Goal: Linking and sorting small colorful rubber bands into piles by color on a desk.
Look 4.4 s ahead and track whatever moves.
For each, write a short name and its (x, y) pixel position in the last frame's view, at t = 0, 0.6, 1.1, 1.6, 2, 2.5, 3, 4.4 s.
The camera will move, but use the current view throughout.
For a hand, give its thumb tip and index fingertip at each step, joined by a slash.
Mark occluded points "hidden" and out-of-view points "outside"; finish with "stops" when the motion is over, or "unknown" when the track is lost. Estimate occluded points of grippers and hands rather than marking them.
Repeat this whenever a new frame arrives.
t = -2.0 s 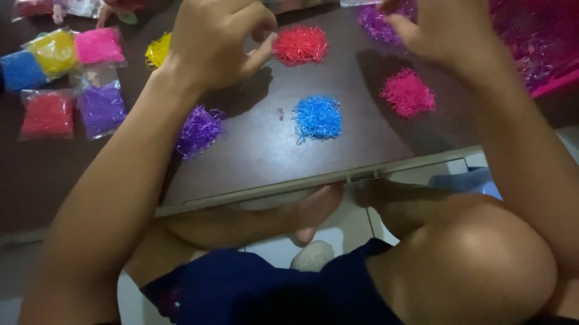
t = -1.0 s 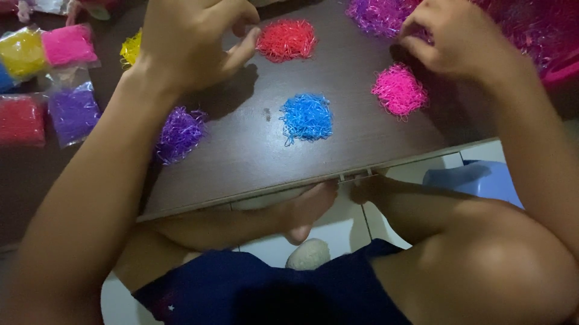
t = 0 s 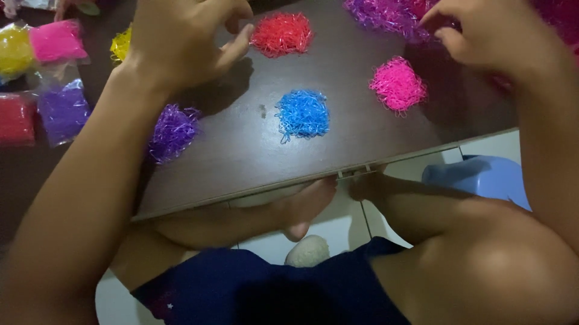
right hand: (450, 34)/(429, 23) (486, 37)/(473, 21) (444, 27)/(448, 19) (437, 25)/(450, 24) (438, 25)/(443, 15) (442, 19)/(447, 16) (443, 12)/(450, 15) (320, 97)/(314, 92)

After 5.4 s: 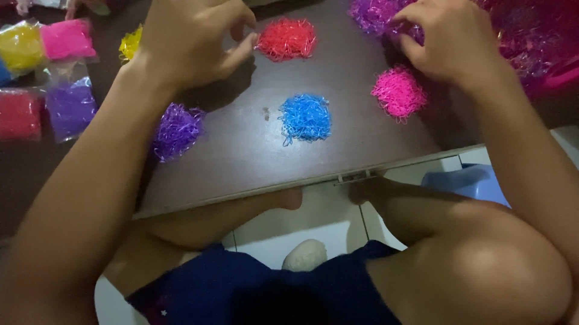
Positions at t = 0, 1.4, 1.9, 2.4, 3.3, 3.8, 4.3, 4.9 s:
small purple rubber band: hidden (318, 82) (313, 84) (269, 74) (177, 115) hidden hidden hidden
left hand: (250, 28)/(247, 24) (300, 78)/(303, 48) (307, 87)/(311, 76) (259, 78)/(255, 77) (170, 118)/(172, 110) (176, 120)/(171, 106) (175, 123)/(170, 107) (262, 108)/(257, 74)
right hand: (404, 38)/(399, 17) (329, 78)/(329, 70) (325, 84)/(331, 80) (330, 88)/(329, 76) (439, 17)/(434, 5) (435, 36)/(434, 23) (434, 33)/(436, 26) (394, 32)/(392, 26)

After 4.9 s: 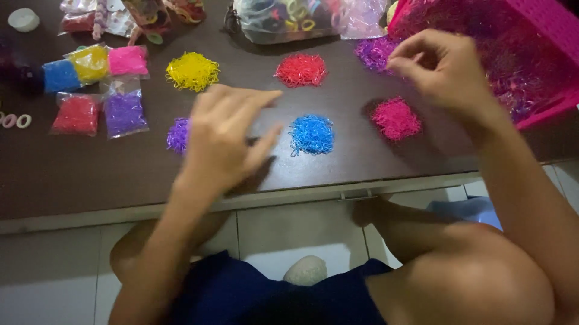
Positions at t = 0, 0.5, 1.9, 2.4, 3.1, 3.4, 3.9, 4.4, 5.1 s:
small dark rubber band: (389, 67) (326, 106) hidden hidden hidden hidden hidden hidden hidden
small red rubber band: hidden hidden hidden hidden hidden hidden (373, 82) (368, 88) (356, 92)
left hand: (278, 121)/(276, 92) (318, 111)/(318, 102) unknown
right hand: (394, 67)/(392, 62) (332, 112)/(329, 106) (396, 76)/(397, 66) (398, 71)/(400, 66) (400, 70)/(397, 59) (400, 70)/(395, 59) (383, 79)/(377, 70) (383, 89)/(379, 80) (363, 93)/(362, 82)

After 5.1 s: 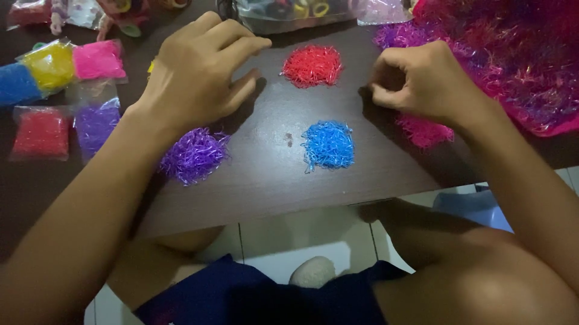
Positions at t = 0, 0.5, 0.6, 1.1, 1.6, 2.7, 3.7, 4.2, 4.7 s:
small red rubber band: (368, 87) (363, 84) (361, 82) (340, 68) hidden hidden hidden hidden hidden
right hand: (376, 88)/(376, 75) (372, 84)/(367, 76) (370, 83)/(364, 73) (348, 69)/(344, 61) (369, 37)/(359, 25) (461, 63)/(457, 50) (434, 51)/(439, 44) (441, 45)/(442, 42) (440, 41)/(439, 40)

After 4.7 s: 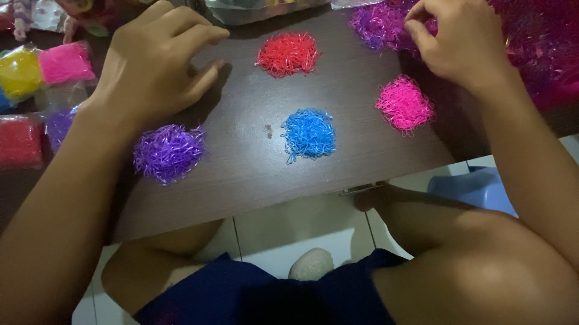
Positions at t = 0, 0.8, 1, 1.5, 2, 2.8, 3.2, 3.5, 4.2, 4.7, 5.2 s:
right hand: (413, 21)/(413, 20) (415, 31)/(413, 20) (410, 31)/(414, 24) (416, 24)/(419, 24) (419, 59)/(417, 50) (422, 60)/(416, 48) (416, 55)/(411, 44) (436, 37)/(432, 26) (457, 48)/(452, 40) (452, 58)/(454, 49) (420, 47)/(432, 30)

